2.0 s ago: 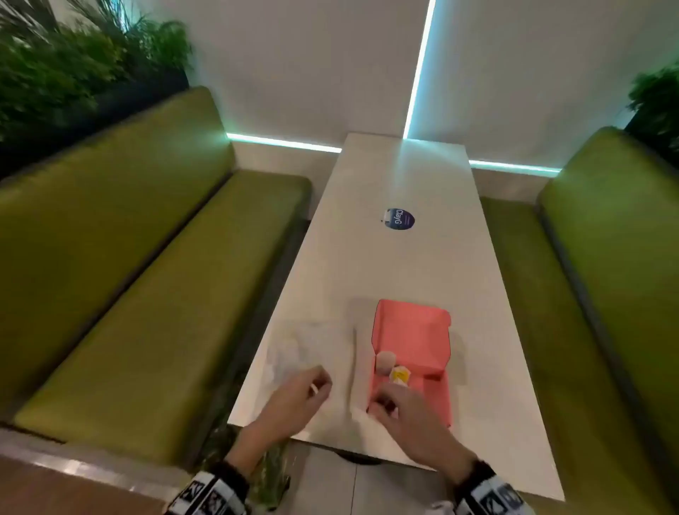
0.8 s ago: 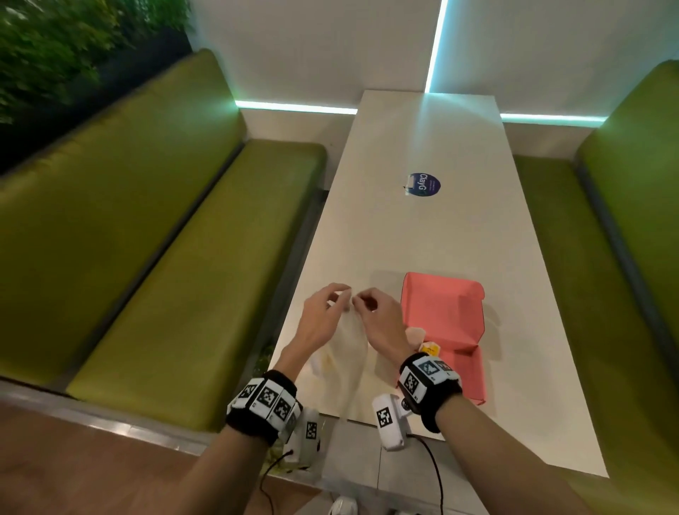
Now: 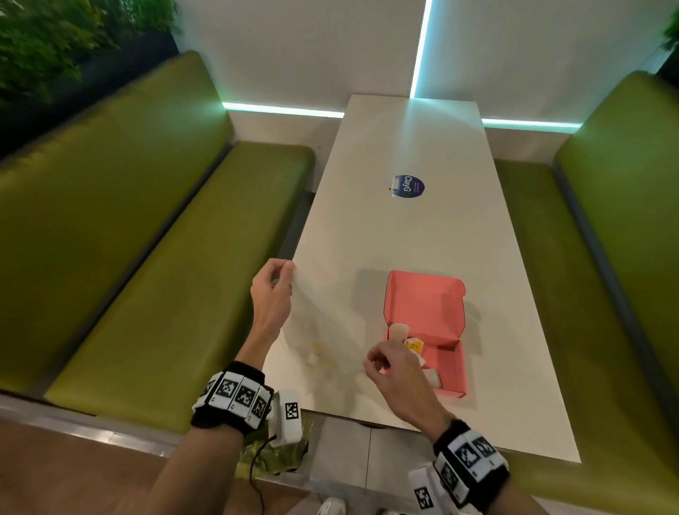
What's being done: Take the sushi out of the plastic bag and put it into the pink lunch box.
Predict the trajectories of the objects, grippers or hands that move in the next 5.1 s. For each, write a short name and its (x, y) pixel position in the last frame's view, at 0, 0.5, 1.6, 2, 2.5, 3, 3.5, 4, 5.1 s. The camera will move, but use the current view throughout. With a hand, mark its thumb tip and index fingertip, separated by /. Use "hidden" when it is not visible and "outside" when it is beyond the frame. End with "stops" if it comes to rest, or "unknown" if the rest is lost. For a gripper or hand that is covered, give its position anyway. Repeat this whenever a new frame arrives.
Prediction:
translucent plastic bag: (321, 345) (320, 352) (323, 365) (327, 374) (326, 365) (324, 366) (331, 363) (331, 363) (322, 349)
crumpled bunch of white sushi pieces with tags: hidden hidden (328, 323) (333, 328) (330, 333) (333, 343) (345, 336) (373, 333) (434, 333)
left hand: (290, 265)/(296, 272) (308, 279)/(307, 275) (313, 326)/(314, 339) (318, 330)/(319, 342) (317, 329)/(317, 340) (321, 330)/(321, 339) (325, 329)/(338, 319) (341, 364)/(339, 342) (392, 368)/(391, 363)
right hand: (365, 363)/(369, 370) (338, 331)/(336, 336) (329, 352)/(327, 351) (334, 356)/(328, 339) (330, 348)/(327, 342) (333, 352)/(328, 344) (350, 344)/(346, 352) (367, 343)/(361, 346) (433, 366)/(427, 366)

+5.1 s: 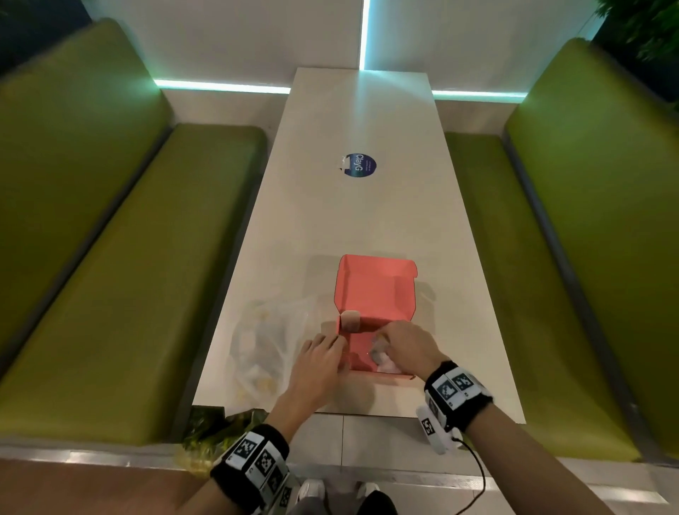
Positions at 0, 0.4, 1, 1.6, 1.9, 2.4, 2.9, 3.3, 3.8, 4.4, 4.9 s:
white tea-bag-like sushi piece: (379, 356) (379, 356) (379, 356) (379, 356) (379, 356) (379, 356) (379, 356) (378, 351) (378, 312) (367, 302) (364, 316)
crumpled bunch of white sushi pieces with tags: (382, 318) (404, 316) (422, 314) hidden hidden hidden (402, 319) (406, 314) (412, 306) (405, 309) (398, 325)
left hand: (346, 356)/(344, 351) (373, 349)/(368, 315) (388, 357)/(389, 359) (349, 374)/(346, 377) (350, 374)/(344, 377) (353, 366)/(347, 363) (356, 374)/(351, 370) (358, 367)/(355, 364) (374, 306)/(376, 307) (362, 294)/(361, 295) (357, 307)/(358, 309)
right hand: (387, 350)/(381, 349) (380, 321)/(379, 312) (398, 309)/(400, 319) (355, 322)/(356, 313) (351, 315)/(353, 311) (342, 314)/(348, 319) (396, 327)/(394, 320) (389, 342)/(390, 345) (385, 307)/(385, 308) (373, 302)/(370, 300) (371, 323)/(370, 326)

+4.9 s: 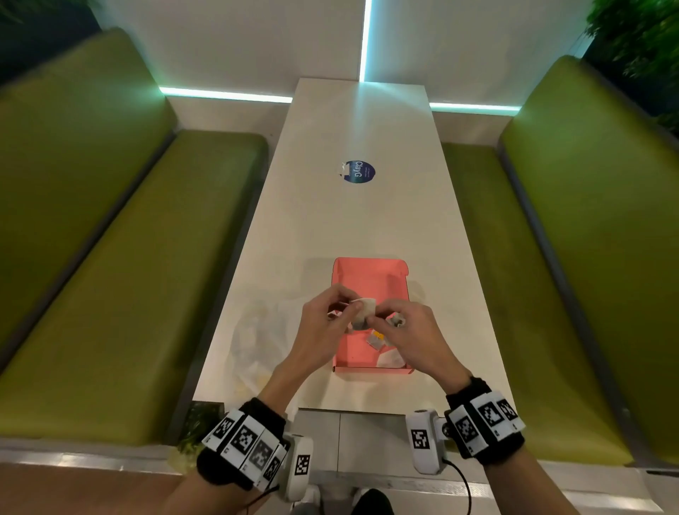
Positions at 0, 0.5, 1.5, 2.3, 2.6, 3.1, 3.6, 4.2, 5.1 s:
white tea-bag-like sushi piece: (363, 312) (357, 342) (347, 327) stops
sushi piece with yellow tag: (377, 339) (376, 337) (375, 333) (358, 355) (357, 352) (366, 331) (369, 302) (357, 303) (366, 309)
crumpled bunch of white sushi pieces with tags: (396, 321) (373, 339) (386, 328) (375, 335) (371, 338) (391, 330) (405, 324) (436, 296) (400, 305)
left hand: (356, 304)/(357, 305) (350, 369)/(350, 357) (345, 365)/(347, 363) (345, 364)/(350, 354) (344, 365)/(349, 355) (350, 341)/(350, 331) (362, 295)/(363, 301) (356, 293)/(354, 301) (357, 294)/(361, 297)
right hand: (370, 319)/(369, 322) (363, 346)/(366, 351) (370, 333)/(373, 332) (389, 332)/(389, 330) (352, 349)/(365, 351) (366, 341)/(374, 341) (375, 327)/(377, 324) (397, 294)/(394, 291) (367, 303)/(369, 307)

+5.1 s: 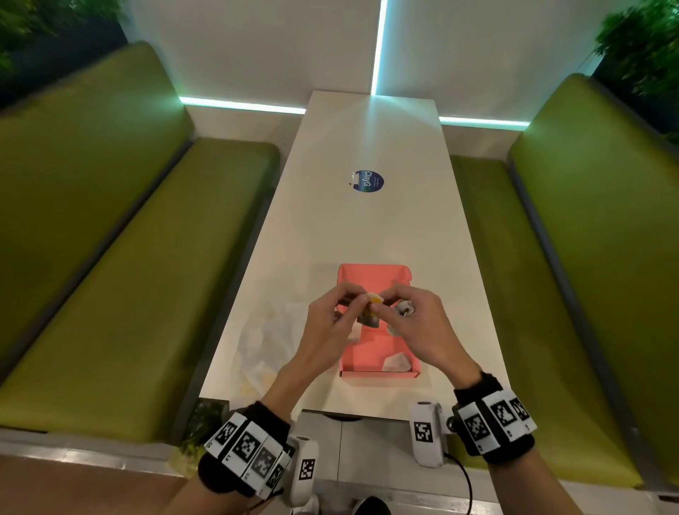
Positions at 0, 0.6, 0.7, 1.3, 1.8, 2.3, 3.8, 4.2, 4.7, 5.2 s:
sushi piece with yellow tag: (371, 310) (376, 310) (375, 312) (355, 347) (349, 327) (353, 332) stops
white tea-bag-like sushi piece: (396, 363) (396, 363) (396, 363) (396, 363) (396, 363) (396, 363) (377, 308) (371, 314) (369, 336) (353, 346)
crumpled bunch of white sushi pieces with tags: (404, 308) (408, 305) (406, 306) (371, 340) (377, 331) (383, 323) (422, 324) (407, 327) (396, 341) (371, 346)
left hand: (362, 296)/(367, 300) (368, 304)/(369, 306) (369, 308)/(370, 311) (351, 365)/(354, 357) (369, 384)/(351, 382) (374, 378)/(352, 371) (370, 303)/(369, 307) (367, 306)/(370, 310) (353, 354)/(349, 340) (351, 367)/(344, 350)
right hand: (373, 305)/(374, 309) (376, 306)/(377, 303) (375, 310)/(375, 297) (356, 349)/(355, 349) (351, 326)/(355, 325) (368, 323)/(368, 320) (391, 325)/(397, 318) (382, 325)/(383, 323) (372, 346)/(376, 347) (362, 353)/(360, 356)

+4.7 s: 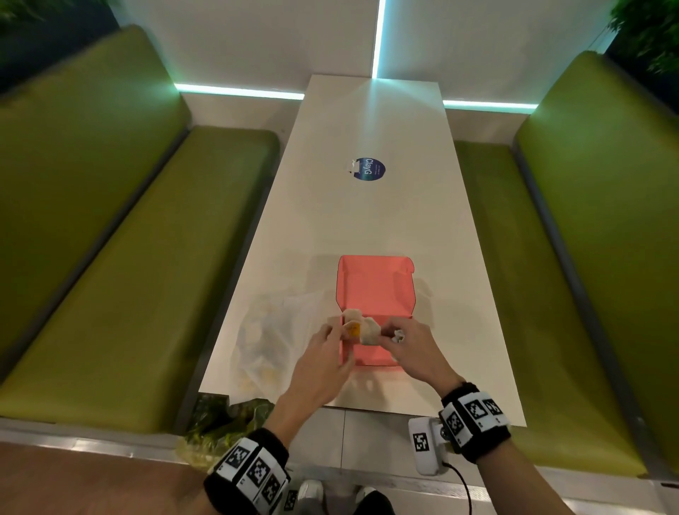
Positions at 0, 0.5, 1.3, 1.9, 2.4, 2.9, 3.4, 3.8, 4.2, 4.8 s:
white tea-bag-like sushi piece: (369, 331) (354, 340) stops
white tea-bag-like sushi piece: hidden hidden hidden (408, 312) (397, 320) (366, 315) (357, 310) (373, 314) (372, 308) (361, 319)
crumpled bunch of white sushi pieces with tags: (398, 336) (372, 339) (386, 340) (419, 316) (407, 332) (399, 337) (390, 307) (401, 304) (408, 301) (406, 307)
left hand: (353, 349)/(349, 334) (352, 361)/(345, 344) (359, 355)/(351, 331) (394, 318)/(397, 327) (377, 289)/(387, 303) (374, 268)/(380, 288) (364, 251)/(370, 272) (318, 308)/(327, 280) (375, 304)/(366, 288) (353, 306)/(363, 308)
right hand: (373, 340)/(377, 342) (363, 347)/(361, 349) (377, 322)/(376, 335) (399, 290)/(396, 303) (396, 300)/(388, 316) (387, 316)/(381, 323) (364, 307)/(365, 301) (374, 305)/(375, 310) (374, 302)/(383, 299) (379, 305)/(376, 318)

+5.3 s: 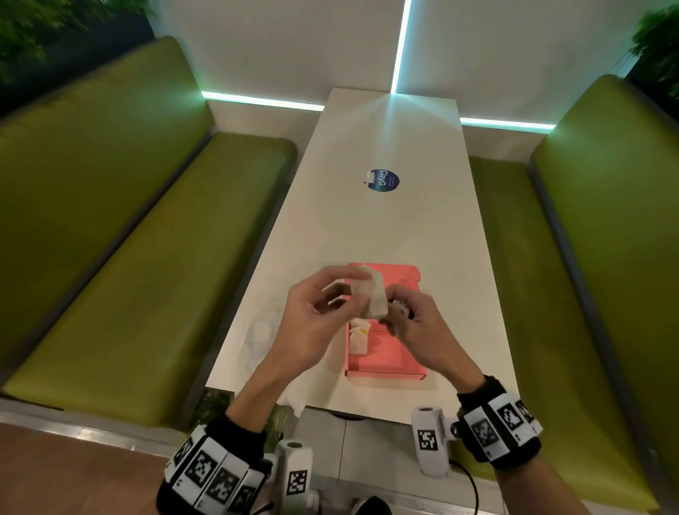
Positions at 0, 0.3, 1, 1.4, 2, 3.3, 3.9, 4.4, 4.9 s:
white tea-bag-like sushi piece: (369, 294) (358, 299) (367, 322) (373, 334) (369, 341) (357, 340) (354, 338) hidden hidden
crumpled bunch of white sushi pieces with tags: (402, 309) (391, 343) (400, 343) (408, 314) hidden hidden (365, 326) (398, 321) (393, 331)
left hand: (366, 299)/(367, 280) (352, 311)/(366, 299) (357, 330)/(373, 315) (363, 337)/(378, 327) (353, 362)/(352, 358) (379, 385)/(360, 366) (378, 385)/(362, 364) (399, 332)/(395, 318) (383, 318)/(385, 317)
right hand: (373, 301)/(374, 314) (365, 342)/(367, 354) (371, 347)/(371, 351) (374, 314)/(363, 301) (368, 337)/(368, 338) (354, 325)/(349, 315) (354, 326)/(359, 328) (401, 295)/(386, 305) (398, 303)/(390, 320)

